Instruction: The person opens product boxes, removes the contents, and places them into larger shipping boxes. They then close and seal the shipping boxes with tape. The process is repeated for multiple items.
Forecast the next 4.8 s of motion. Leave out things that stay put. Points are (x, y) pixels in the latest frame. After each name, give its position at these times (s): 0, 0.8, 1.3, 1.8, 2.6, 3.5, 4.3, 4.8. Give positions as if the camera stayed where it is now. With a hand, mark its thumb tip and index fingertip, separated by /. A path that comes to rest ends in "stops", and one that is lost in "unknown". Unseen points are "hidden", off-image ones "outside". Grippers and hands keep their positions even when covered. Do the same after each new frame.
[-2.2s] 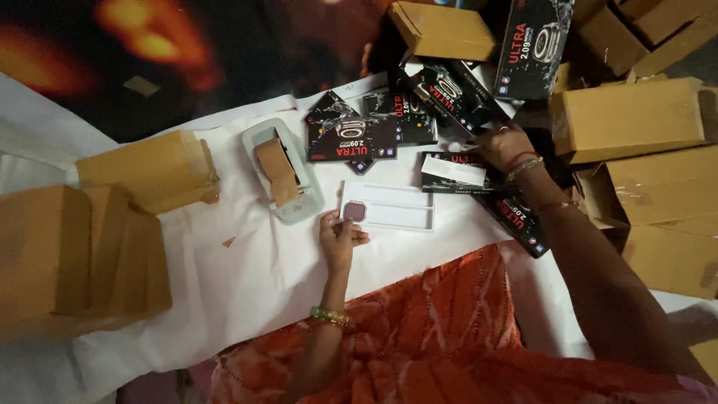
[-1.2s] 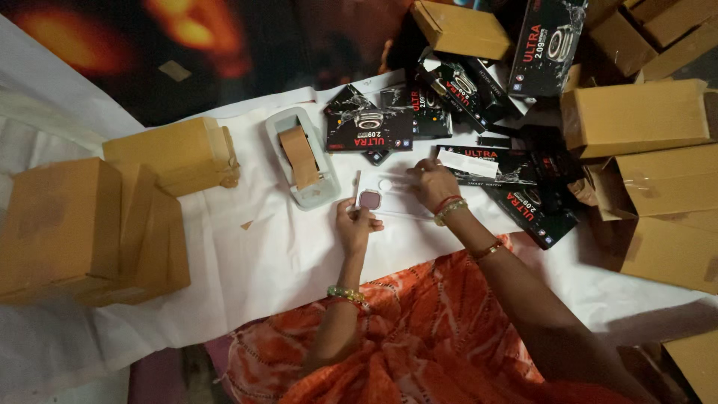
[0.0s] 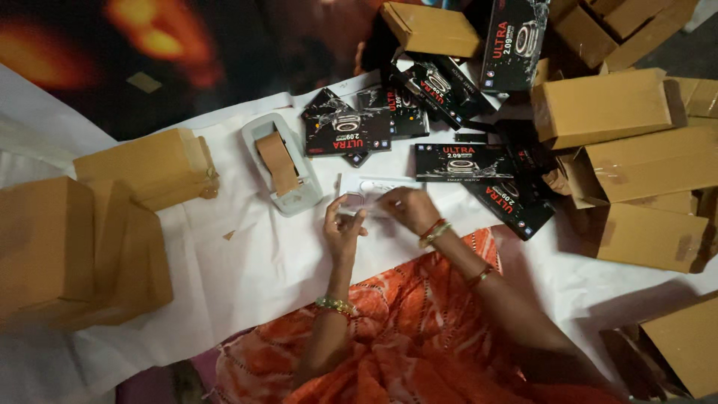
white paper leaflet: (361, 203) (346, 216) (334, 217) (334, 221) (335, 215) (372, 177) (379, 201) (379, 201)
black watch straps: (470, 138) (469, 137) (437, 156) (381, 189) (380, 207) (390, 213) stops
black ULTRA watch box (lid): (464, 163) (464, 163) (464, 163) (464, 163) (464, 163) (464, 163) (460, 164) (448, 145)
left hand: (363, 213)/(348, 199) (338, 211)/(339, 214) (323, 214)/(327, 209) (318, 214)/(322, 211) (319, 211)/(324, 207) (331, 204)/(338, 204) (338, 207)/(338, 198) (339, 207)/(339, 198)
right hand: (383, 205)/(381, 201) (471, 141)/(484, 131) (478, 141)/(472, 139) (401, 189)/(401, 178) (398, 188)/(392, 183) (400, 183)/(393, 173) (419, 185)/(419, 160) (460, 171)/(458, 135)

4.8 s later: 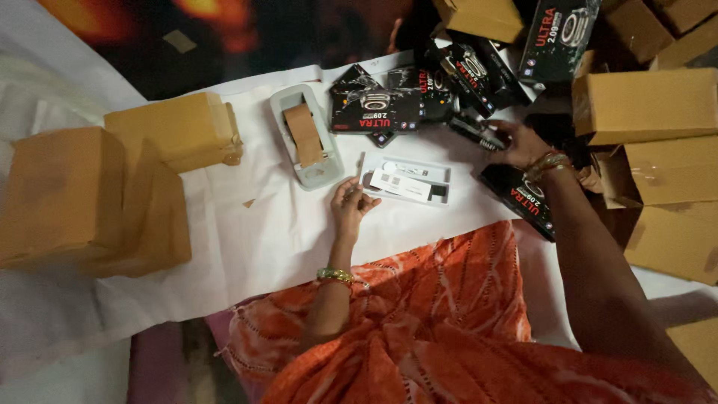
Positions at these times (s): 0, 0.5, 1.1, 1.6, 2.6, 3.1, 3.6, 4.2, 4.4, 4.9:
black ULTRA watch box (lid): (480, 134) (472, 130) (407, 177) (405, 179) (405, 184) (407, 180) (399, 175) (388, 166) (388, 166) (418, 178)
small brown cardboard shipping box: (647, 105) (647, 105) (647, 105) (647, 105) (648, 108) (502, 87) (405, 178) (416, 193) (404, 205) (360, 213)
left hand: (360, 187)/(360, 179) (360, 188)/(360, 180) (359, 185)/(361, 177) (363, 184)/(366, 182) (379, 192)/(359, 181) (383, 187)/(363, 177) (370, 186)/(357, 180) (418, 227)/(365, 168) (424, 248)/(391, 162) (383, 241)/(361, 162)
right hand: (488, 163)/(489, 125) (484, 122)/(483, 105) (395, 218)/(398, 157) (411, 208)/(399, 156) (586, 89)/(620, 36) (573, 108)/(622, 75) (462, 186)/(468, 167) (468, 176)/(463, 176) (460, 173)/(448, 175) (434, 188)/(444, 163)

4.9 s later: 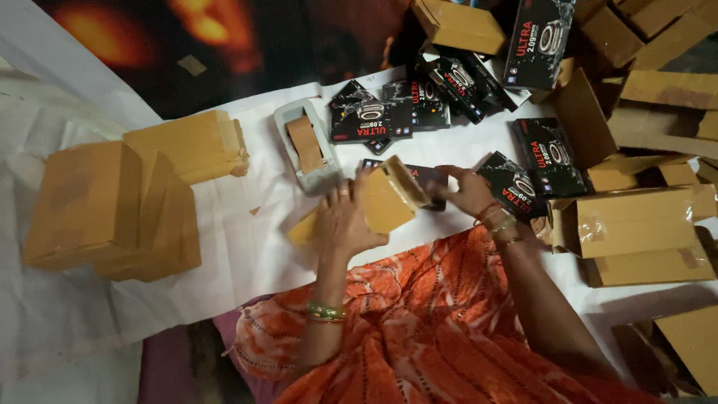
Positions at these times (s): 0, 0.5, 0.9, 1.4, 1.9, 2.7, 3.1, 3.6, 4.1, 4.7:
black ULTRA watch box (lid): (413, 181) (405, 184) (447, 175) (437, 183) (463, 174) (417, 125) hidden hidden hidden hidden
small brown cardboard shipping box: (357, 212) (327, 238) (331, 236) (343, 236) (363, 218) (407, 190) (400, 225) (411, 212) (418, 207) (420, 208)
left hand: (381, 240)/(357, 166) (362, 252)/(342, 187) (381, 239)/(371, 195) (388, 238)/(375, 177) (409, 224)/(401, 155) (433, 164)/(381, 116) (405, 181)/(398, 170) (390, 174)/(385, 169) (395, 164)/(376, 153) (398, 162)/(395, 161)
right hand: (429, 190)/(438, 167) (428, 210)/(441, 184) (482, 170)/(485, 167) (470, 171)/(467, 167) (495, 156)/(492, 153) (415, 140)/(422, 119) (404, 169)/(401, 166) (419, 176)/(430, 154) (426, 144)/(422, 151) (422, 155)/(421, 156)

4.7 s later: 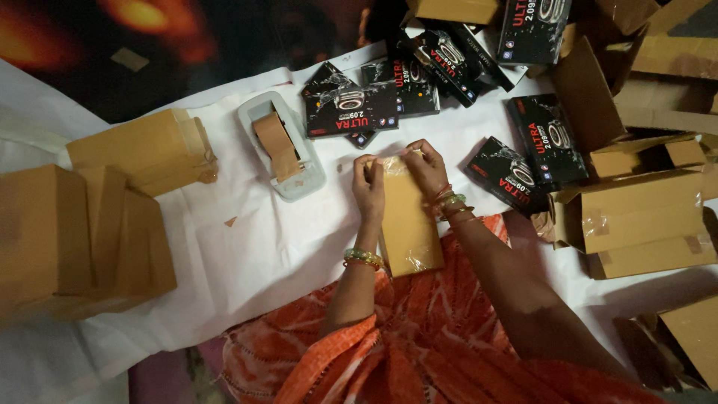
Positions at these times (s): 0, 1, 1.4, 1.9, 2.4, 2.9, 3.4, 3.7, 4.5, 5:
small brown cardboard shipping box: (407, 215) (406, 225) (403, 209) (405, 204) (404, 205) (405, 214) (407, 214) (405, 214) (407, 212) (413, 190)
piece of brown packing tape: hidden hidden hidden (294, 179) (294, 174) (381, 158) (385, 160) (384, 161) (388, 161) hidden
right hand: (406, 153)/(405, 154) (376, 156)/(375, 133) (280, 173)/(290, 166) (303, 172)/(307, 154) (308, 180)/(315, 182) (393, 155)/(394, 149) (391, 155)/(397, 112) (387, 159)/(395, 127) (400, 157)/(397, 155) (411, 191)/(401, 168)

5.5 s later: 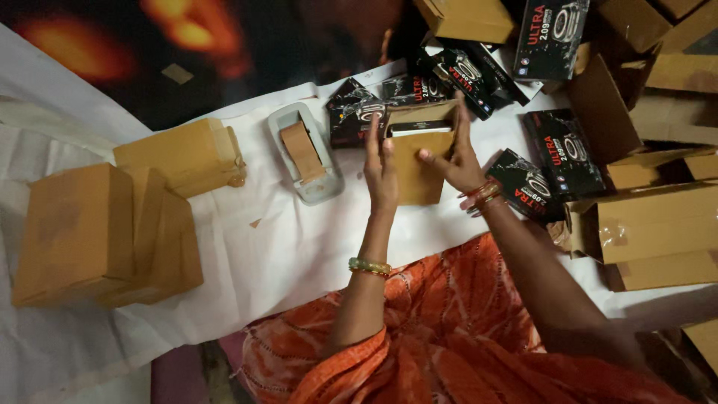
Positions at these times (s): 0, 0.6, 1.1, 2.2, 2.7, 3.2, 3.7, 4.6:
small brown cardboard shipping box: (420, 157) (414, 171) (422, 163) stops
left hand: (387, 141)/(375, 119) (380, 143)/(385, 126) (398, 141)/(389, 115) (401, 153)/(400, 137) (406, 148)/(404, 140) (410, 152)/(409, 139) (403, 151)/(407, 144) (417, 159)/(417, 152)
right hand: (421, 154)/(460, 97) (449, 133)/(458, 102) (453, 137)/(450, 114) (448, 149)/(443, 137) (449, 146)/(444, 138) (445, 146)/(444, 138) (438, 148)/(434, 138) (435, 167)/(433, 151)

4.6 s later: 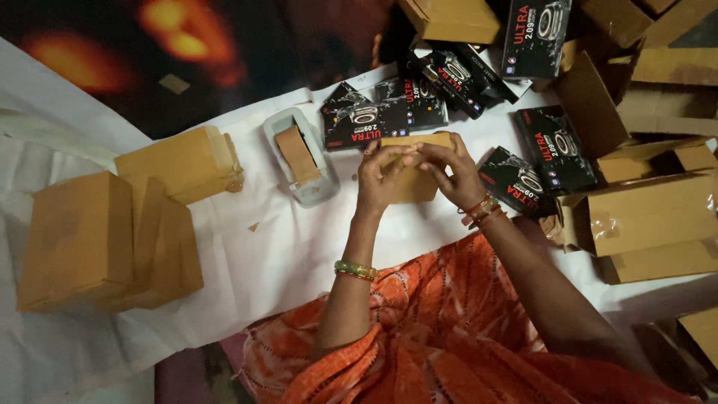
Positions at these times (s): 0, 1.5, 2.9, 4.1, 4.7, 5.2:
small brown cardboard shipping box: (413, 166) (387, 192) (392, 189) (392, 193) (388, 196) (386, 194)
piece of brown packing tape: hidden hidden (315, 190) (434, 178) (429, 178) (424, 178)
left hand: (409, 158)/(409, 151) (364, 218)/(344, 209) (303, 192)/(298, 166) (421, 218)/(391, 168) stops
right hand: (427, 164)/(425, 149) (423, 190)/(434, 174) (313, 191)/(321, 195) (426, 174)/(446, 160) (403, 208)/(420, 173) (422, 182)/(433, 169)

